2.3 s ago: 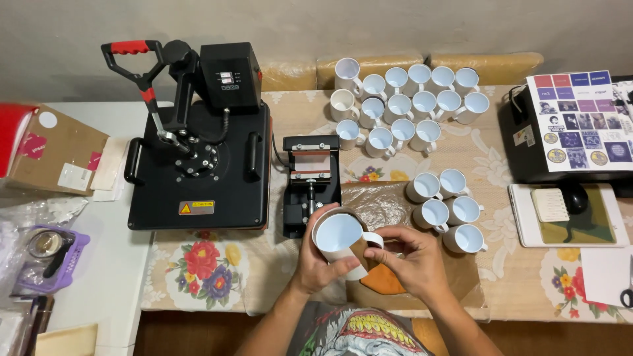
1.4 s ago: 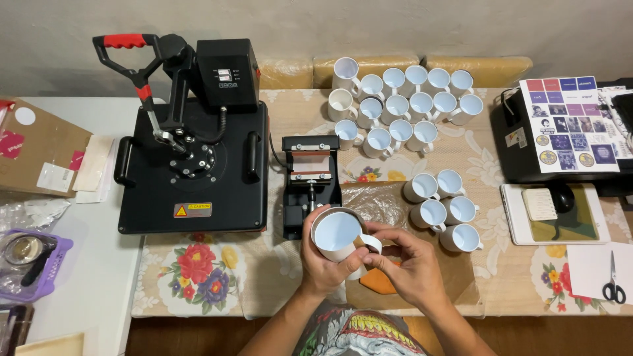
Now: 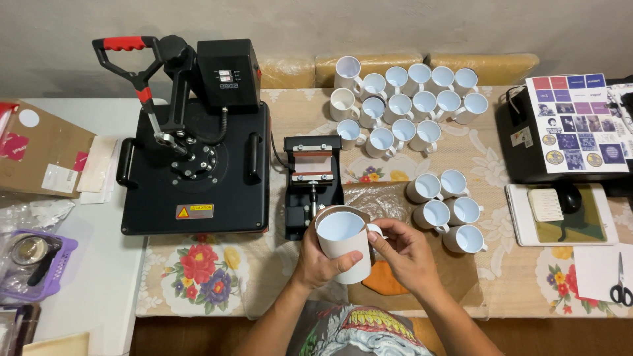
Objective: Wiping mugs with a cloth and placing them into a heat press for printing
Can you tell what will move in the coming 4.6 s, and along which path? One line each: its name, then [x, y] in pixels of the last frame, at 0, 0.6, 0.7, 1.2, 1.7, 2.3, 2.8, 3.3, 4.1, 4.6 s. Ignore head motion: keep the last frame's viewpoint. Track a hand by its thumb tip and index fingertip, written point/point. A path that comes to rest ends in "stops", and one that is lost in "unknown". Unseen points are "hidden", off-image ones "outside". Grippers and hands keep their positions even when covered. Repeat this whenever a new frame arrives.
white mug wrapped in transfer paper: [344, 243] [345, 244] [345, 241] [349, 210] [371, 198] [350, 223] [343, 241] [345, 251] [377, 227] [367, 239]
left hand: [358, 255]/[345, 213] [361, 263]/[350, 211] [363, 252]/[350, 204] [332, 215]/[342, 208] [324, 218]/[331, 217] [357, 248]/[341, 197] [354, 273]/[338, 209] [354, 280]/[339, 217] [310, 184]/[274, 150] [268, 112]/[234, 90]
right hand: [370, 238]/[368, 230] [364, 257]/[377, 242] [361, 247]/[374, 234] [367, 209]/[368, 214] [395, 204]/[388, 211] [366, 236]/[383, 229] [363, 261]/[376, 244] [368, 266]/[379, 253] [384, 250]/[402, 244] [375, 260]/[393, 254]

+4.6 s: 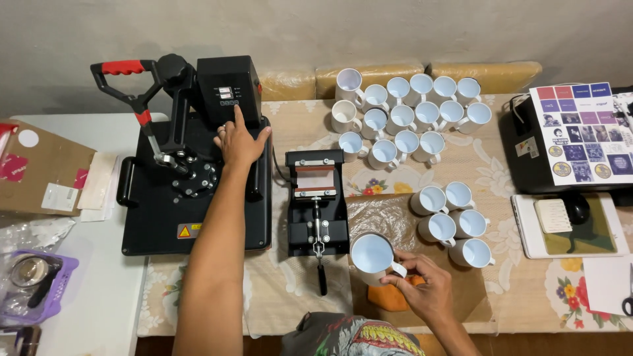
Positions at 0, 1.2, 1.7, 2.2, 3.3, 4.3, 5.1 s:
white mug wrapped in transfer paper: [373, 257] [371, 199] [358, 185] [347, 182] [340, 182] [326, 180] [309, 178]
left hand: [269, 127]/[235, 106] [318, 280]/[310, 268] [337, 280]/[318, 261] [336, 281]/[318, 263] [337, 281]/[320, 268] stops
right hand: [382, 280]/[400, 273] [378, 210]/[392, 205] [364, 190]/[366, 180] [358, 188]/[359, 183] [356, 187]/[352, 181] [339, 185]/[340, 180] [320, 182]/[315, 173]

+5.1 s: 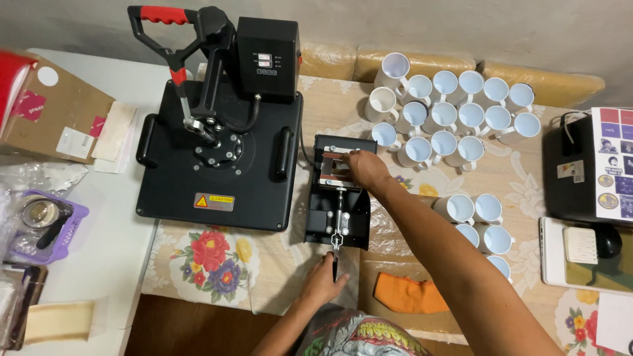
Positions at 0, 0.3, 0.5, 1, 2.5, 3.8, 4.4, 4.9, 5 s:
orange cloth: [409, 295] [409, 295] [409, 295] [409, 295] [409, 295] [373, 246] [354, 233] [344, 228] [344, 227]
black mug press lever: [334, 269] [334, 269] [335, 269] [335, 276] [342, 245] [342, 183] stops
left hand: [348, 275]/[334, 257] [348, 275]/[333, 255] [349, 275]/[333, 254] [350, 283]/[335, 267] [353, 252]/[341, 227] [354, 191]/[335, 180] [357, 171]/[350, 181] [349, 170]/[346, 187] [350, 170]/[346, 187]
right hand: [348, 171]/[343, 160] [342, 170]/[341, 162] [339, 169]/[339, 163] [340, 168]/[338, 163] [382, 224]/[384, 220] [386, 244]/[386, 236] [347, 247]/[347, 205] [349, 234]/[350, 218] [349, 234]/[350, 218]

